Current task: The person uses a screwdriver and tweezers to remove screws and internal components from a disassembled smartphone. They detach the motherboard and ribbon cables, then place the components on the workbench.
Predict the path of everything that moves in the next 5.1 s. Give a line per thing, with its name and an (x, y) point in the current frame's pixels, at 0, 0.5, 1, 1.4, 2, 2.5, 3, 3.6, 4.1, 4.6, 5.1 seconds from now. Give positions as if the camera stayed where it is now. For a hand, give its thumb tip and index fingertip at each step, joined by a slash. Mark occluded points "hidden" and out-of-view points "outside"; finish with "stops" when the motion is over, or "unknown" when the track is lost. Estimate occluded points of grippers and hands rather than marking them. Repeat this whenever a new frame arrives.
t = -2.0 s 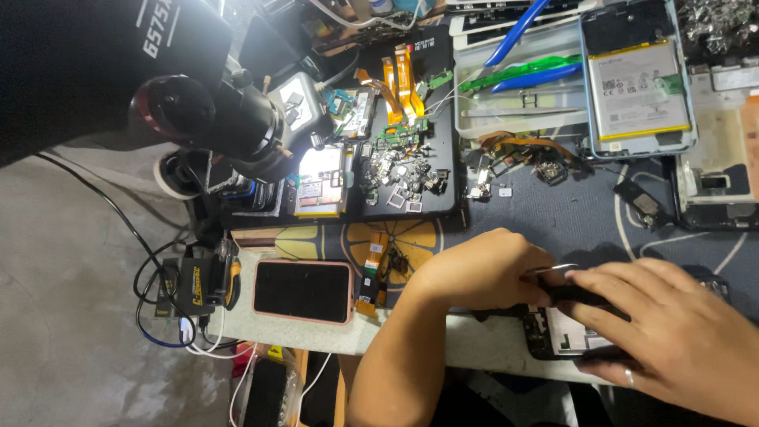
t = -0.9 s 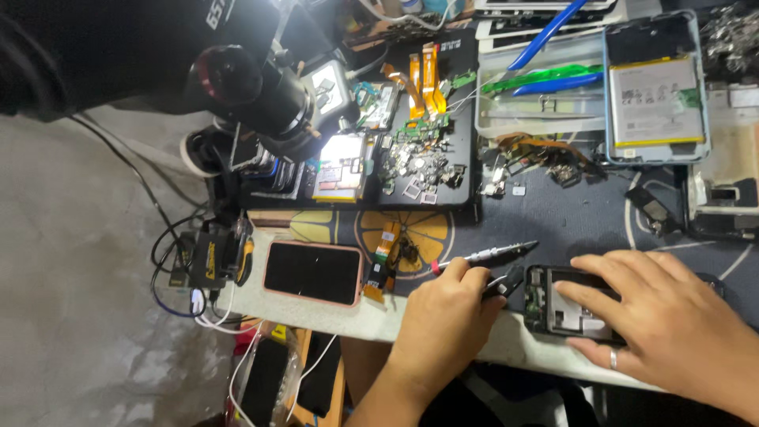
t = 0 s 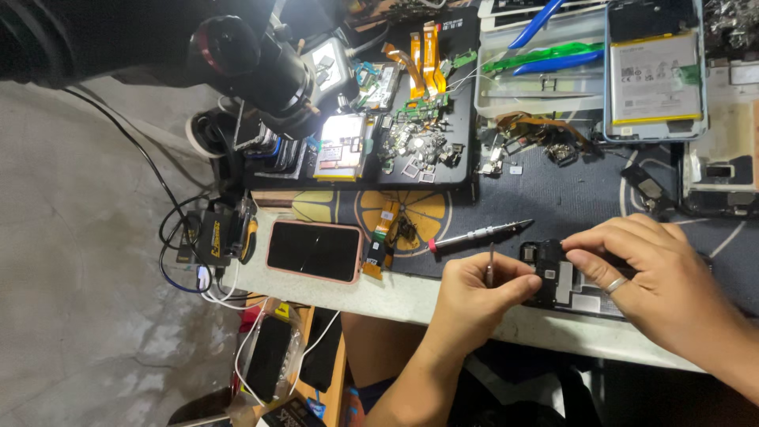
disassembled black smartphone frame: (602, 288) (602, 288) (602, 288) (602, 288) (602, 288) (602, 288) (602, 288) (608, 279) (621, 287) (627, 260) (629, 270)
small black speaker module: (547, 270) (580, 277) (580, 269) (564, 278) (536, 274) (533, 273) (533, 273) (529, 272) (557, 259) (613, 190) (623, 209)
thin metal pry tool: (490, 266) (498, 290) (508, 318) (513, 314) (513, 314) (518, 317) (520, 317) (529, 323) (531, 247) (532, 172) (541, 189)
left hand: (535, 281)/(532, 278) (527, 290)/(522, 283) (517, 312)/(511, 298) (522, 308)/(514, 301) (521, 306)/(516, 293) (523, 305)/(522, 290) (524, 303)/(524, 288) (518, 313)/(526, 291) (546, 299)/(546, 279) (581, 195)/(588, 176) (586, 213)/(595, 195)
right hand: (571, 264)/(576, 250) (600, 258)/(594, 253) (602, 247)/(592, 245) (581, 252)/(572, 234) (537, 258)/(545, 245) (536, 260)/(537, 244) (534, 259)/(539, 246) (533, 263)/(536, 238) (576, 249)/(573, 225) (670, 193)/(648, 183) (676, 202)/(658, 199)

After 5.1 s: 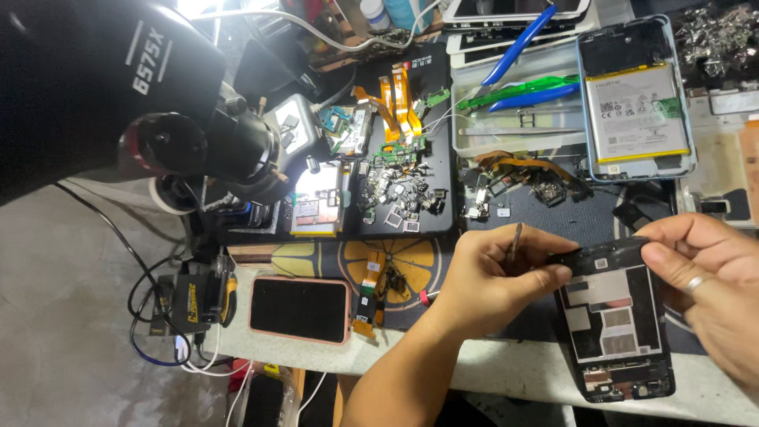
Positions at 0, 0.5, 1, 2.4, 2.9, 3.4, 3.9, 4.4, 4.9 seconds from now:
disassembled black smartphone frame: (613, 319) (614, 327) (626, 339) (609, 348) (629, 356) (622, 356) (624, 339) (595, 357) (614, 340)
small black speaker module: (600, 257) (593, 264) (595, 264) (593, 280) (601, 287) (591, 292) (566, 288) (533, 308) (523, 307)
thin metal pry tool: (515, 247) (523, 251) (525, 250) (537, 265) (541, 272) (540, 268) (506, 269) (492, 304) (482, 266)
left hand: (562, 273)/(570, 253) (575, 279)/(577, 268) (578, 276)/(581, 265) (581, 297)/(572, 295) (582, 302)/(580, 301) (580, 300)/(577, 299) (555, 300)/(550, 298) (525, 320)/(518, 315) (475, 284)/(490, 241)
right hand: (652, 245)/(634, 241) (646, 254)/(623, 250) (635, 262)/(628, 260) (607, 290)/(611, 282) (618, 292)/(618, 285) (608, 285)/(603, 282) (587, 370)/(602, 267) (569, 385)/(541, 317) (563, 372)/(540, 308)

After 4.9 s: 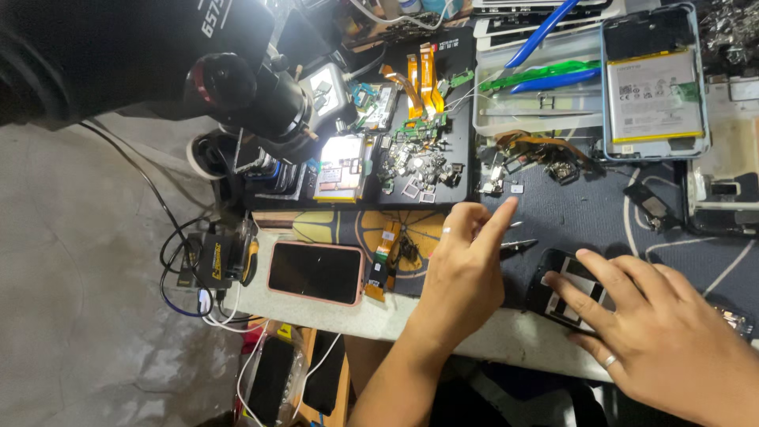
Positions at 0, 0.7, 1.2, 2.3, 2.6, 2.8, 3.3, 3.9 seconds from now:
disassembled black smartphone frame: (629, 306) (647, 295) (642, 301) (615, 304) (616, 307) (614, 306) (620, 311) (620, 311)
thin metal pry tool: (504, 229) (596, 213) (591, 218) (573, 222) stops
silver precision screwdriver with red cap: (508, 247) (508, 247) (508, 247) (478, 252) (478, 255) (478, 236) (491, 259) (496, 263)
left hand: (497, 244)/(515, 201) (610, 254)/(645, 232) (603, 251)/(643, 229) (472, 268)/(472, 248) (464, 270)/(471, 255) (469, 256)/(469, 236) (472, 265)/(457, 249) (482, 272)/(469, 258)
right hand: (577, 338)/(557, 276) (587, 338)/(571, 286) (595, 339)/(563, 285) (568, 329)/(544, 274) (554, 337)/(541, 280) (547, 310)/(548, 270) (552, 269)/(561, 241) (547, 269)/(552, 247)

